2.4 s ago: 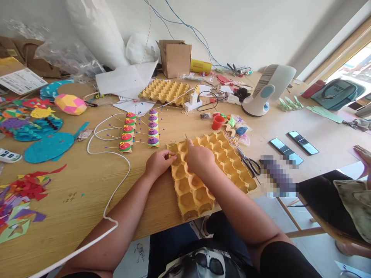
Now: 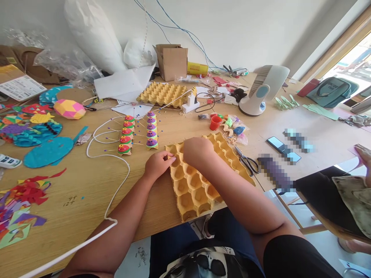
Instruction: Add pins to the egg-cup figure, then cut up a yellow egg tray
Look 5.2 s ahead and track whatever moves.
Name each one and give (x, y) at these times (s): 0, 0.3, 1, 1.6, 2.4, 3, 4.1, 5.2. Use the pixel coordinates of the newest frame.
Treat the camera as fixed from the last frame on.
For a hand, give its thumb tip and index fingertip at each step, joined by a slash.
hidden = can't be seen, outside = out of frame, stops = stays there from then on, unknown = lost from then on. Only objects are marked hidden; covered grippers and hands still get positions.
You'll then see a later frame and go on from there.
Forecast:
slim craft knife: hidden (185, 140) (187, 141) (187, 143) (189, 147) (188, 146) (187, 148) (185, 143)

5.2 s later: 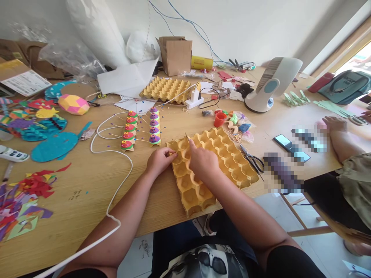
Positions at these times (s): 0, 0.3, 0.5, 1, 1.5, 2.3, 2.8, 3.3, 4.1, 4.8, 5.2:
right hand: (197, 156)/(191, 138) (195, 155)/(189, 137) (196, 156)/(190, 138) (196, 155)/(191, 138) (193, 147)/(189, 137) (198, 158)/(196, 144) (199, 162)/(194, 144) (200, 162)/(196, 146) (199, 157)/(194, 142) (198, 161)/(193, 144) (200, 158)/(196, 143)

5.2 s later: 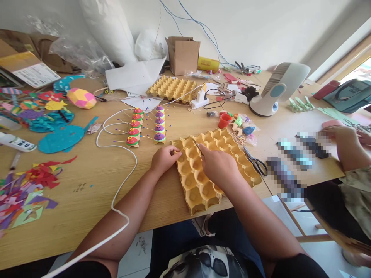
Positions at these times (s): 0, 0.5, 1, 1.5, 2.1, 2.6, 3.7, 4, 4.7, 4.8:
slim craft knife: (197, 144) (195, 141) (195, 142) (197, 145) (199, 139) (196, 142) (194, 139) stops
right hand: (205, 157)/(201, 143) (200, 152)/(199, 140) (203, 157)/(198, 141) (205, 163)/(200, 145) (205, 153)/(202, 139) (202, 156)/(200, 142) (200, 156)/(195, 138) stops

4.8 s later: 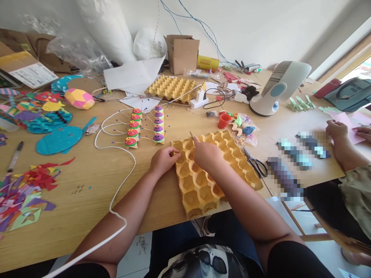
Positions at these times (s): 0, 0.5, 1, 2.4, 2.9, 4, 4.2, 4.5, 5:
slim craft knife: (193, 138) (193, 139) (194, 140) (192, 137) (199, 145) (196, 145) (196, 146) (198, 147) (201, 155)
right hand: (199, 153)/(195, 136) (200, 154)/(196, 138) (201, 159)/(196, 138) (198, 150)/(195, 135) (203, 157)/(202, 144) (204, 165)/(199, 147) (204, 168)/(200, 149) (208, 163)/(204, 146) (208, 171)/(205, 155)

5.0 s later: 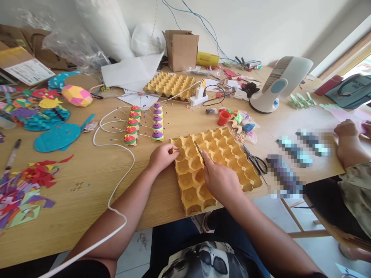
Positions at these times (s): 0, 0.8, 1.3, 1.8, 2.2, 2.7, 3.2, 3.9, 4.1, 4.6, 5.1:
yellow egg tray: (212, 166) (211, 166) (212, 166) (212, 166) (212, 166) (213, 167) (217, 173) stops
left hand: (178, 152)/(177, 150) (178, 152)/(177, 150) (178, 153)/(177, 150) (178, 152)/(177, 150) (178, 153)/(177, 150) (184, 153)/(183, 149) (189, 158)/(188, 151) stops
right hand: (207, 168)/(205, 152) (208, 171)/(205, 153) (208, 171)/(205, 153) (207, 171)/(204, 153) (206, 172)/(204, 152) (209, 174)/(204, 154) (212, 181)/(206, 160) (211, 177)/(206, 157) (210, 180)/(205, 159) (208, 178)/(204, 157) (212, 179)/(205, 158)

